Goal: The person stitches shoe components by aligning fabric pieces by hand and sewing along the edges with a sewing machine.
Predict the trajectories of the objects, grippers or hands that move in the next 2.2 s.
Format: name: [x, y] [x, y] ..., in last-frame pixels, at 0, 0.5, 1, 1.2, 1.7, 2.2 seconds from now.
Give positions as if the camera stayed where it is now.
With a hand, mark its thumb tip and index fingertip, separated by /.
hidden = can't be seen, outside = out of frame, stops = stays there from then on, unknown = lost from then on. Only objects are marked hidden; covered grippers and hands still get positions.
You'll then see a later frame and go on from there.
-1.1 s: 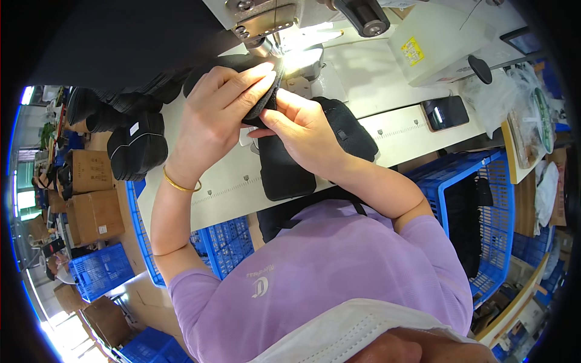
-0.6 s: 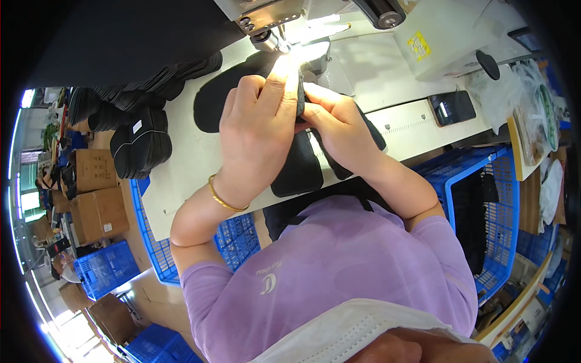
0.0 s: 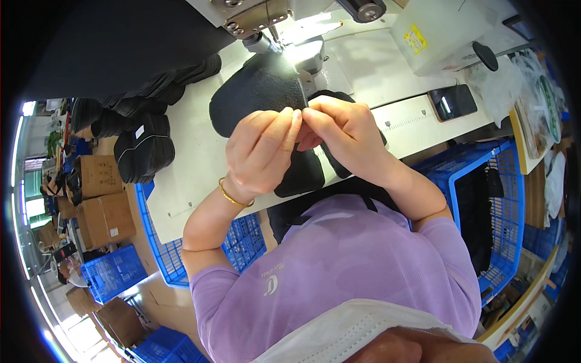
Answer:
black fabric shoe piece: [257, 93] [243, 86] [213, 74] [210, 72] [223, 69] [261, 92]
left hand: [286, 128]/[295, 113] [281, 112]/[285, 94] [266, 86]/[270, 67] [262, 78]/[269, 59] [248, 81]/[257, 58] [271, 110]/[277, 82]
right hand: [307, 112]/[303, 127] [305, 94]/[302, 114] [295, 77]/[286, 92] [298, 84]/[291, 96] [303, 94]/[292, 105] [284, 113]/[278, 119]

